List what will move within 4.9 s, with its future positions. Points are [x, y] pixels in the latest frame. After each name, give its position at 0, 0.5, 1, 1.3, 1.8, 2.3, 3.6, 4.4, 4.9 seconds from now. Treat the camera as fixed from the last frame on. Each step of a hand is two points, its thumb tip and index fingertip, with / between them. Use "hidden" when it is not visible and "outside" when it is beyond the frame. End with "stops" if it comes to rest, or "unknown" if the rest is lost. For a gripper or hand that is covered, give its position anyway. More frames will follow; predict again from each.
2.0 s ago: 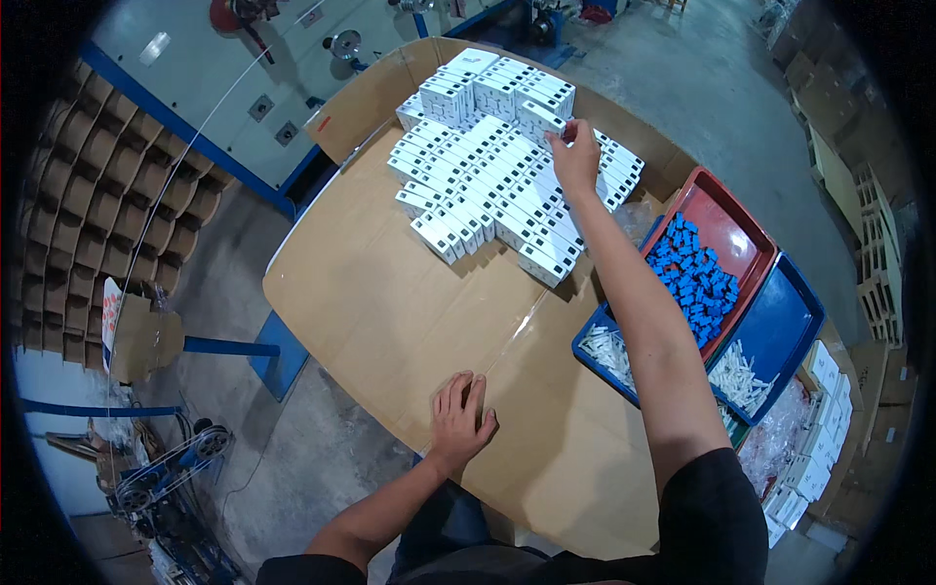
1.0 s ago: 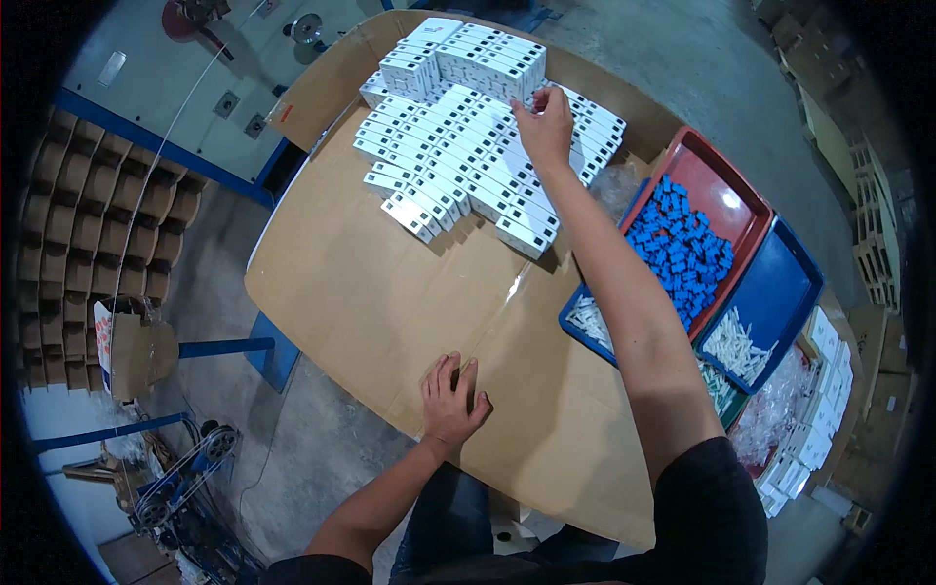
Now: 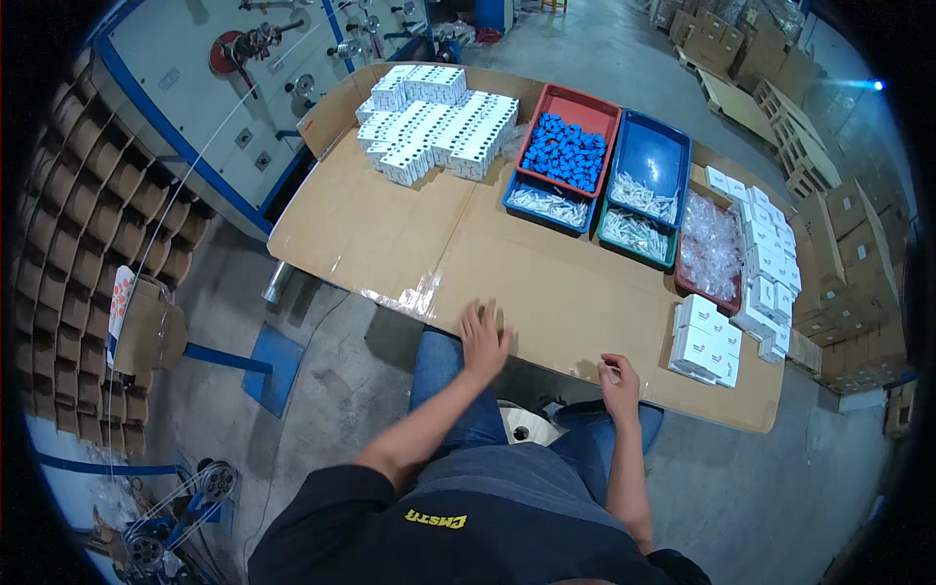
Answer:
white circuit breaker housing: [727, 370] [727, 370] [727, 370] [727, 370] [741, 369] [697, 346] [595, 338] [589, 339] [578, 342]
left hand: [509, 329]/[490, 303] [507, 370]/[496, 324] [489, 374]/[479, 320] [489, 372]/[481, 319] [488, 373]/[479, 319] [557, 355]/[551, 332] [592, 320]/[605, 329] [584, 318]/[595, 321] [565, 312]/[576, 312]
right hand: [598, 365]/[600, 357] [582, 373]/[587, 364] [690, 362]/[696, 360] [705, 362]/[718, 372] [730, 383]/[745, 383] [711, 357]/[708, 341] [593, 361]/[609, 311] [609, 352]/[608, 309] [574, 353]/[589, 308]

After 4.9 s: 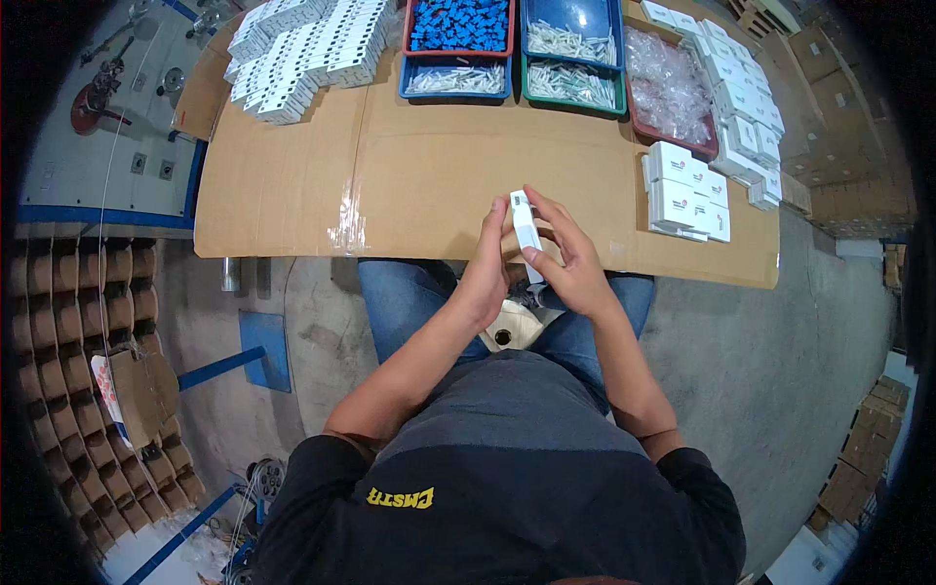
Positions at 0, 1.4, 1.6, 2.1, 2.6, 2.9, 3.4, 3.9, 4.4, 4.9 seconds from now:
left hand: [497, 206]/[516, 197] [522, 221]/[538, 212] [521, 222]/[536, 213] [507, 210]/[530, 216] [496, 208]/[525, 221] [514, 213]/[522, 200] [504, 208]/[539, 222] [509, 211]/[543, 216] [513, 214]/[543, 221] [508, 205]/[541, 219]
right hand: [523, 252]/[528, 192] [535, 254]/[533, 206] [536, 255]/[532, 207] [528, 249]/[529, 194] [509, 275]/[520, 212] [518, 261]/[529, 198] [502, 275]/[516, 203] [513, 252]/[521, 201] [519, 250]/[524, 204] [538, 234]/[534, 190]

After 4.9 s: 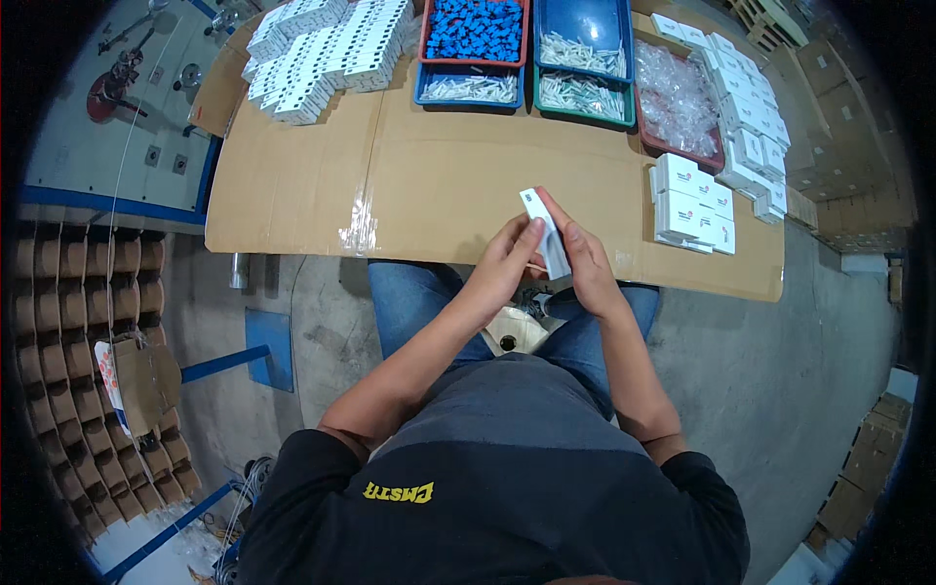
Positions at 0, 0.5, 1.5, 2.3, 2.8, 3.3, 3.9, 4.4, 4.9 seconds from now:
white circuit breaker housing: [546, 234] [510, 227] [526, 235] [520, 236] [520, 233] [525, 237] [528, 225] [500, 221] [503, 216]
left hand: [518, 210]/[549, 225] [493, 203]/[530, 228] [507, 203]/[544, 215] [506, 218]/[541, 220] [501, 209]/[530, 220] [503, 212]/[538, 223] [517, 216]/[520, 206] [484, 198]/[517, 211] [487, 198]/[516, 208]
right hand: [545, 239]/[543, 197] [509, 264]/[513, 206] [513, 255]/[519, 200] [523, 244]/[523, 204] [527, 257]/[534, 195] [522, 273]/[530, 207] [558, 214]/[529, 202] [515, 257]/[514, 212] [518, 247]/[517, 206]

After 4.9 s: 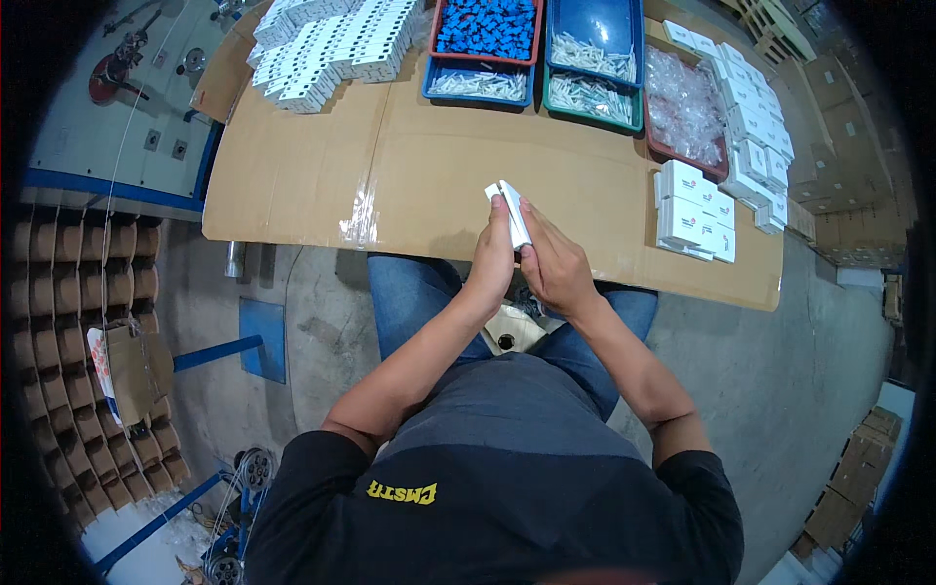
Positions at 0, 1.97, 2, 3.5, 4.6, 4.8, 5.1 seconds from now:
white circuit breaker housing: [510, 215] [535, 221] [532, 223] [533, 218] [525, 223] [536, 224] [536, 227]
left hand: [496, 196]/[523, 207] [505, 210]/[520, 202] [503, 206]/[527, 207] [537, 239]/[511, 182] [533, 236]/[512, 182] [553, 275]/[521, 181] [553, 276]/[528, 183]
right hand: [525, 247]/[526, 205] [528, 246]/[538, 190] [525, 251]/[534, 192] [559, 234]/[550, 186] [542, 255]/[539, 190] [547, 236]/[544, 178] [550, 243]/[545, 183]

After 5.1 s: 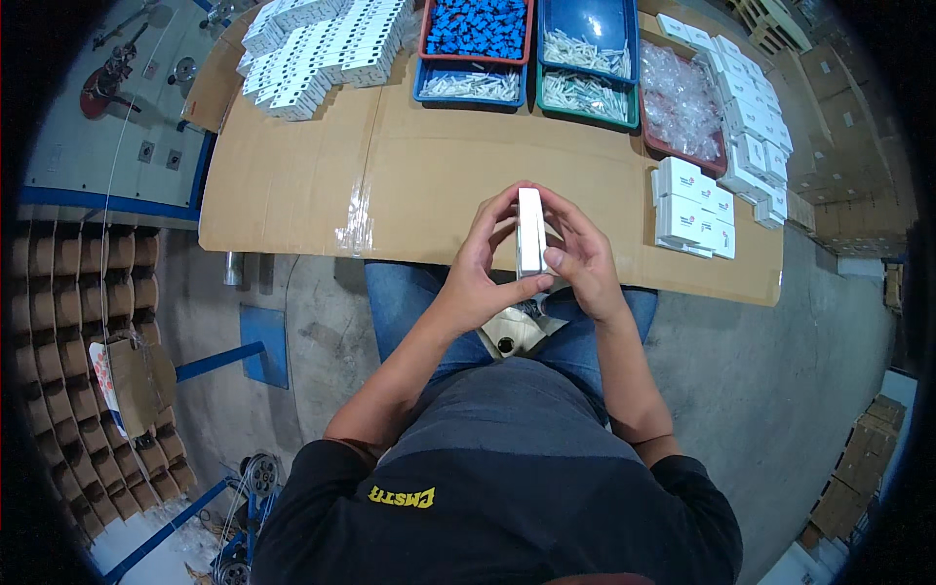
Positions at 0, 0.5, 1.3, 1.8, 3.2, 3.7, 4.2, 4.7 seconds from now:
white circuit breaker housing: [531, 234] [514, 233] [516, 225] [511, 218] [515, 223] [520, 239] [516, 230] [517, 231]
left hand: [549, 284]/[521, 189] [489, 202]/[528, 211] [503, 213]/[533, 219] [509, 209]/[513, 202] [525, 229]/[493, 190] [492, 206]/[535, 219] [502, 211]/[535, 218] [504, 216]/[534, 224]
right hand: [545, 251]/[538, 189] [499, 265]/[520, 191] [513, 252]/[524, 195] [521, 255]/[524, 194] [529, 271]/[536, 196] [502, 268]/[512, 201] [506, 257]/[519, 201] [515, 252]/[519, 208]

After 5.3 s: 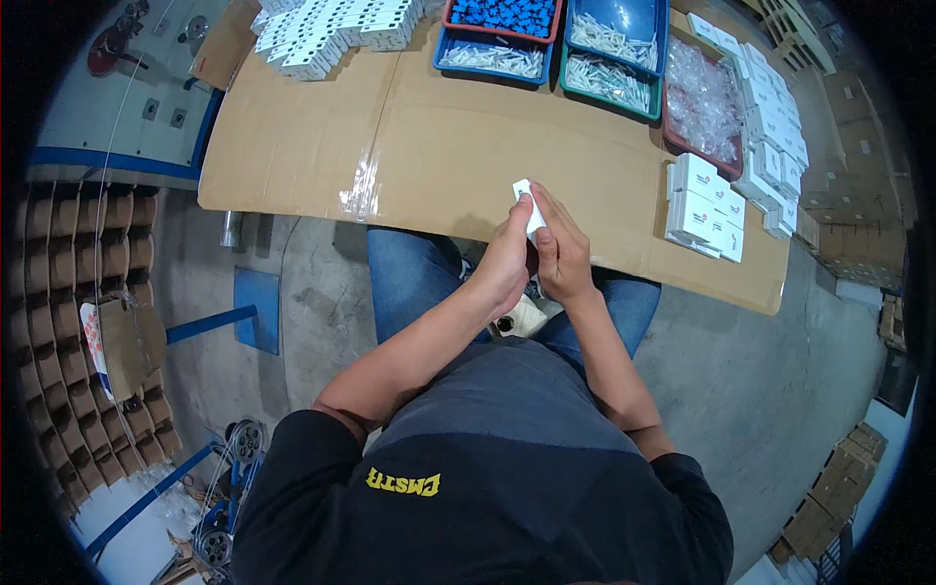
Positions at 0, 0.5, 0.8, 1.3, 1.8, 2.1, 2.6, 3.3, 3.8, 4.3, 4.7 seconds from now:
white circuit breaker housing: [529, 211] [544, 203] [545, 211] [561, 200] [537, 204] [524, 200] [550, 233] [546, 212] [525, 212] stops
left hand: [522, 193]/[550, 204] [548, 219]/[523, 166] [553, 258]/[524, 164] [554, 267]/[539, 166] [537, 226]/[528, 175] [527, 231]/[518, 172] [554, 257]/[550, 202] [500, 222]/[514, 190] [516, 199]/[543, 209] stops
right hand: [537, 226]/[535, 188] [577, 226]/[556, 171] [563, 226]/[554, 174] [552, 218]/[569, 168] [515, 243]/[560, 185] [533, 244]/[577, 165] [551, 243]/[561, 189] [548, 216]/[542, 181] [516, 238]/[528, 180] [527, 238]/[528, 191] [537, 231]/[532, 190]

